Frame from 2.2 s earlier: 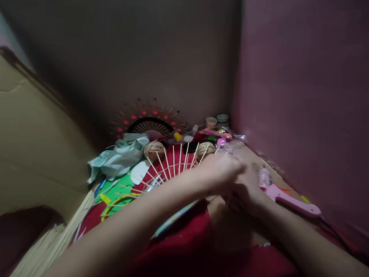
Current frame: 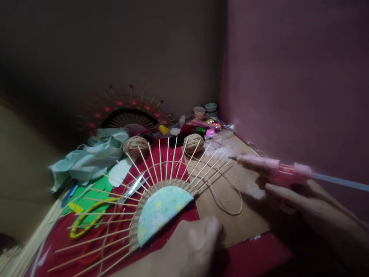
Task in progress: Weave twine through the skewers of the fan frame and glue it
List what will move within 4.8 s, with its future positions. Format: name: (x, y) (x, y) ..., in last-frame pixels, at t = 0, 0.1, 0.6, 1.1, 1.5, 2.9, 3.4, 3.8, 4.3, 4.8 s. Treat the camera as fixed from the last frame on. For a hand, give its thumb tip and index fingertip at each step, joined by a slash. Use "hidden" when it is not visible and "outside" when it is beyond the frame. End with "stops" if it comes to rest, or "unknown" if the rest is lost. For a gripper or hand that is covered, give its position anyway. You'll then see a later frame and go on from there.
pink hot glue gun: (263, 177) (262, 176) (240, 179) (236, 178) (235, 179) hidden (264, 185) stops
strand of jute twine: (218, 196) (218, 196) (218, 196) (218, 196) (218, 196) (218, 196) (218, 196) (203, 176) (203, 173) (204, 172)
left hand: (220, 253)/(217, 248) (226, 255)/(221, 249) (207, 199)/(206, 199) (197, 186)/(199, 187) (197, 187)/(199, 186) (197, 186)/(198, 187) (198, 182)/(196, 185) (195, 177)/(192, 179) stops

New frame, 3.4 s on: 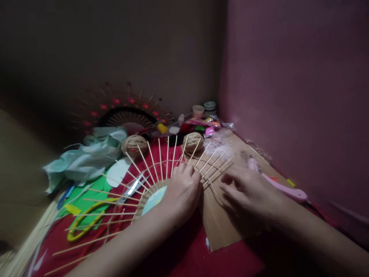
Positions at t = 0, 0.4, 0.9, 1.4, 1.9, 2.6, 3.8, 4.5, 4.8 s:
strand of jute twine: (216, 192) (203, 174) (204, 172) (205, 171) (205, 171) (206, 173) (208, 171) (218, 191) (218, 191)
left hand: (199, 180)/(198, 183) (196, 175)/(193, 178) (196, 175)/(194, 180) (196, 175)/(194, 179) (196, 175)/(195, 180) (201, 177)/(203, 176) (199, 178)/(199, 179) (221, 228)/(219, 238) (224, 234)/(219, 246)
right hand: (228, 181)/(229, 185) (211, 176)/(213, 183) (213, 174)/(213, 180) (215, 173)/(215, 179) (215, 174)/(215, 178) (214, 174)/(213, 174) (219, 172)/(216, 169) (225, 161)/(229, 164) (225, 160)/(227, 164)

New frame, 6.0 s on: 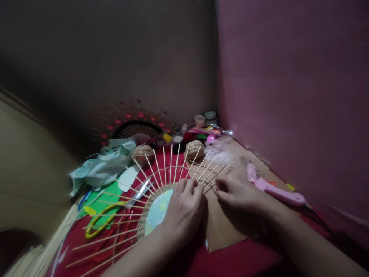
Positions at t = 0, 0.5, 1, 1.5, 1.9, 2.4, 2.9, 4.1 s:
bamboo skewer fan frame: (159, 195) (156, 194) (152, 195) (151, 196) (148, 194) (147, 195) (148, 195) (155, 198)
strand of jute twine: (212, 183) (218, 174) (225, 175) (227, 169) (214, 171) (209, 180) (209, 174) (206, 187)
left hand: (201, 196)/(203, 193) (197, 192)/(199, 193) (193, 192)/(197, 191) (194, 192)/(197, 192) (192, 188)/(195, 188) (192, 187)/(194, 187) (193, 188)/(195, 189) (198, 194)/(199, 193)
right hand: (221, 193)/(222, 195) (221, 177)/(223, 181) (239, 157)/(237, 157) (234, 163)/(230, 164) (215, 174)/(211, 167) (214, 191)/(214, 198) (211, 177)/(208, 176) (209, 182)/(205, 185)

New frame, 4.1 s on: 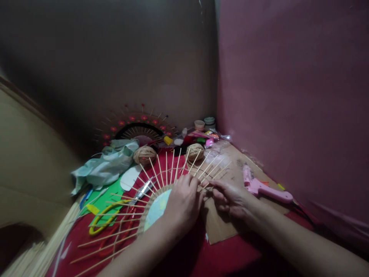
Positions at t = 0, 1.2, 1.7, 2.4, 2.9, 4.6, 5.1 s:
strand of jute twine: (207, 185) (203, 174) (209, 180) (222, 190) (212, 187) stops
left hand: (199, 192)/(200, 191) (186, 159)/(186, 165) (198, 180)/(201, 181) (196, 176)/(196, 181) (221, 221)/(220, 212) (217, 222)/(216, 200) (215, 221)/(215, 200)
right hand: (209, 181)/(205, 185) (214, 184)/(210, 187) (218, 186)/(216, 192) (267, 193)/(257, 174) unknown

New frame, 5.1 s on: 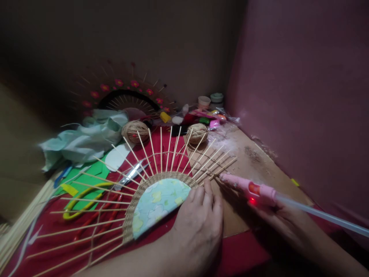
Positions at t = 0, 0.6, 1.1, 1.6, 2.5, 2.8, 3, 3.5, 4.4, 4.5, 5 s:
strand of jute twine: (214, 177) (214, 177) (214, 177) (216, 176) (214, 172) (213, 172) (213, 172) (213, 169) stops
left hand: (216, 216)/(218, 191) (208, 200)/(213, 189) (203, 181)/(203, 184) (204, 182)/(204, 183) (204, 181)/(204, 182) (204, 182)/(204, 182) (204, 182)/(204, 182) (204, 182)/(205, 182) (206, 182)/(208, 180) (207, 182)/(209, 179) (209, 184)/(212, 177)

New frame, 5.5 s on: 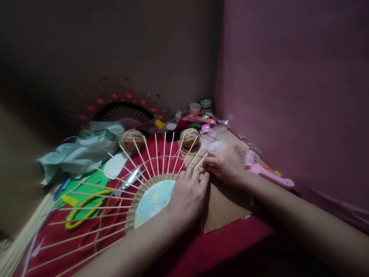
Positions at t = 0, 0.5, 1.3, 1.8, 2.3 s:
strand of jute twine: (204, 168) (206, 167) (227, 173) stops
left hand: (203, 183)/(206, 175) (204, 183)/(207, 174) (207, 186)/(208, 176) (197, 178)/(201, 168) (182, 202)/(176, 215)
right hand: (206, 166)/(205, 171) (209, 162)/(204, 160) (220, 211)/(210, 210) (211, 210)/(205, 213) (199, 190)/(199, 188)

